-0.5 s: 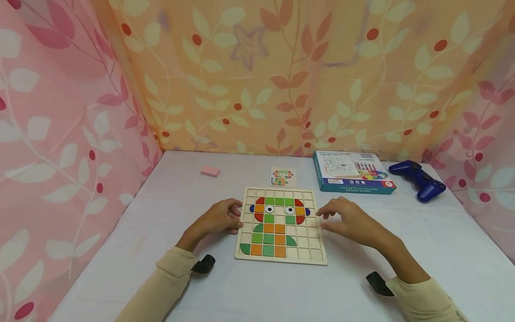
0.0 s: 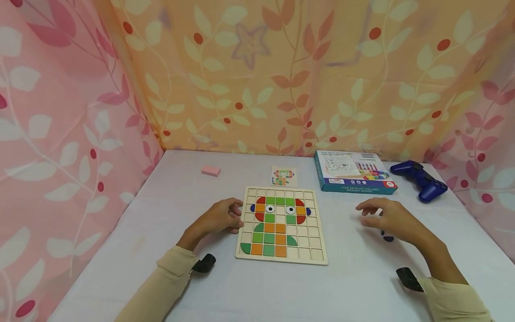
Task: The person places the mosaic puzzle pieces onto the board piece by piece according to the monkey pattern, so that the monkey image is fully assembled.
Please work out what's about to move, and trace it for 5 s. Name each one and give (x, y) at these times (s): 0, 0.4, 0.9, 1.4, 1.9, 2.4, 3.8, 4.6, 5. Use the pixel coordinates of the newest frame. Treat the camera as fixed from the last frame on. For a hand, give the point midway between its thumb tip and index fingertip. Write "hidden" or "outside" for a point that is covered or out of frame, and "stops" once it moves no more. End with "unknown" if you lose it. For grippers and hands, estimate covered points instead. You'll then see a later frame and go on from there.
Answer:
blue semicircle puzzle piece: (383, 233) (383, 233) (384, 231) (388, 228) (388, 226) (378, 220) (288, 224) (252, 233) (246, 234)
right hand: (358, 217) (377, 223) (382, 229) (389, 227) (388, 229) (376, 224) (284, 230) (248, 239) (241, 239)

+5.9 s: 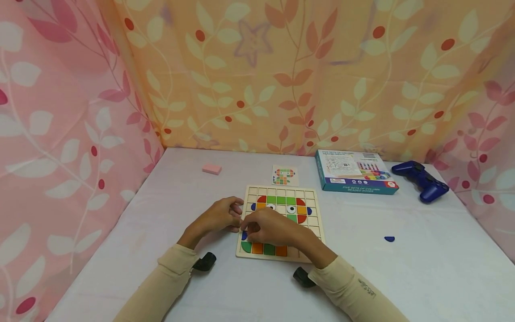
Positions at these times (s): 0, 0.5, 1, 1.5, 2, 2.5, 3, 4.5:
blue semicircle puzzle piece: (389, 239) (389, 239) (389, 239) (389, 238) (389, 237) (389, 237) (386, 234) (305, 222)
right hand: (242, 236) (274, 230) (321, 230) (359, 233) (381, 239) (389, 238) (385, 237) (302, 225)

